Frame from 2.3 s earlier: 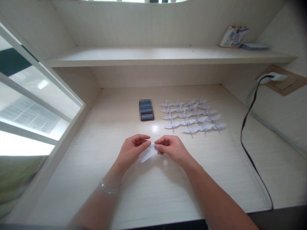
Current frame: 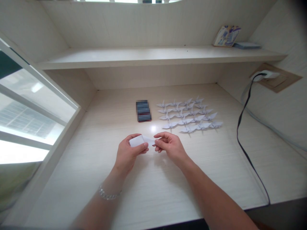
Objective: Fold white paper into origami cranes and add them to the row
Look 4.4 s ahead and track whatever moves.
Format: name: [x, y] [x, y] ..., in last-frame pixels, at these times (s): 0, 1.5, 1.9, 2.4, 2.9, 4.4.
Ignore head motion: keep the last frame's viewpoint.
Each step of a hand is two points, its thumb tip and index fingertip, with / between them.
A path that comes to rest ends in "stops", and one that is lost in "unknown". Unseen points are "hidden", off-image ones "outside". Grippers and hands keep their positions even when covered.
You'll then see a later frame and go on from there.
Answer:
left hand: [148, 143]/[141, 135] [147, 143]/[140, 135] [146, 142]/[139, 134] [147, 143]/[138, 135] [150, 146]/[142, 137] [151, 147]/[147, 141]
right hand: [156, 141]/[154, 137] [158, 140]/[157, 148] [160, 137]/[157, 142] [157, 142]/[158, 148] [155, 142]/[154, 146] [152, 143]/[153, 147]

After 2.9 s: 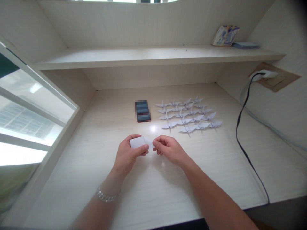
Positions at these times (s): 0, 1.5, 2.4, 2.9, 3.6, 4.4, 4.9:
white origami paper: [141, 143] [143, 144] [143, 146] [146, 147] [149, 149] [149, 149] [149, 151]
left hand: [149, 146]/[141, 138] [150, 148]/[146, 141] [150, 149]/[144, 141] [153, 151]/[147, 143] [154, 154]/[150, 144] [154, 153]/[149, 143] [150, 148]/[146, 141]

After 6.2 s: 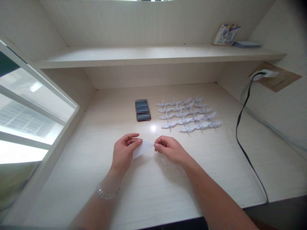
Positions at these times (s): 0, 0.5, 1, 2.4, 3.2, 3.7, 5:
white origami paper: [144, 148] [147, 151] [146, 153] [155, 156] [149, 157] [146, 159] [140, 143]
left hand: [142, 141]/[138, 135] [148, 146]/[149, 148] [147, 146]/[146, 149] [146, 151]/[149, 154] [149, 150]/[151, 152] [147, 148]/[148, 151] [140, 142]/[138, 133]
right hand: [156, 145]/[155, 147] [157, 147]/[154, 149] [160, 151]/[158, 153] [162, 141]/[163, 144] [157, 150]/[156, 153] [153, 149]/[154, 153] [146, 110]/[144, 105]

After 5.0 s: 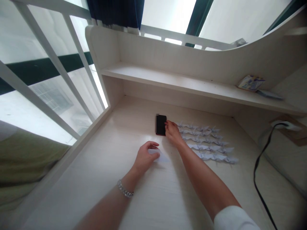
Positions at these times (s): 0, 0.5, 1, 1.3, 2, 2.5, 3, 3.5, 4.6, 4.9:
white origami paper: [158, 156] [159, 153] [166, 154] [168, 157] [171, 158] [170, 160] [168, 161] [167, 161] [165, 167] [164, 168]
left hand: [159, 155]/[158, 146] [163, 153]/[157, 142] [169, 159]/[165, 151] [170, 162]/[167, 154] [171, 162]/[170, 151] [169, 159]/[168, 159] [166, 158]/[166, 154] [164, 158]/[165, 155] [166, 157]/[166, 154] [167, 158]/[165, 153]
right hand: [167, 126]/[166, 120] [165, 152]/[163, 153] [173, 156]/[171, 159] [175, 155]/[174, 156] [175, 156]/[173, 157] [177, 154]/[174, 153] [174, 159]/[173, 159] [175, 159]/[170, 160] [170, 162]/[167, 160] [168, 162]/[166, 161]

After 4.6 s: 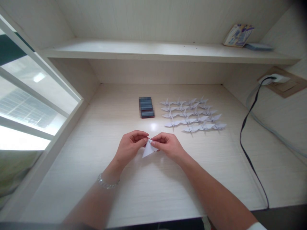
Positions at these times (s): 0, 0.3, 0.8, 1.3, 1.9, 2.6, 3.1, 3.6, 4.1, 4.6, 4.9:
white origami paper: [149, 149] [148, 150] [148, 149] [148, 148] [148, 148] [147, 148] [150, 141] [149, 141] [148, 139] stops
left hand: [148, 139]/[149, 136] [150, 140]/[148, 136] [149, 139]/[148, 135] [150, 141]/[148, 135] [150, 139]/[147, 136] [149, 138]/[147, 135] [152, 144]/[151, 137] [153, 144]/[152, 138] [151, 141]/[150, 136] stops
right hand: [152, 143]/[151, 142] [151, 143]/[150, 143] [151, 144]/[150, 143] [151, 143]/[150, 141] [151, 143]/[150, 143] [151, 142]/[150, 141] [155, 138]/[153, 136] [154, 138]/[151, 137] [156, 138]/[155, 137] [153, 140]/[155, 139] [153, 140]/[155, 139]

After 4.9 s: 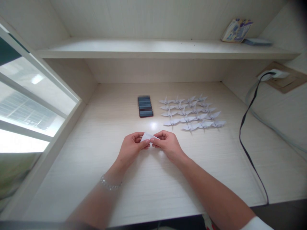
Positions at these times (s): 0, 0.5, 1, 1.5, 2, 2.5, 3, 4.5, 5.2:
right hand: [151, 140]/[154, 138] [153, 138]/[154, 138] [160, 133]/[158, 134] [154, 138]/[153, 140] [160, 133]/[158, 134] [155, 140]/[155, 142] [156, 140]/[154, 144] [162, 135]/[164, 140] [154, 143]/[154, 147]

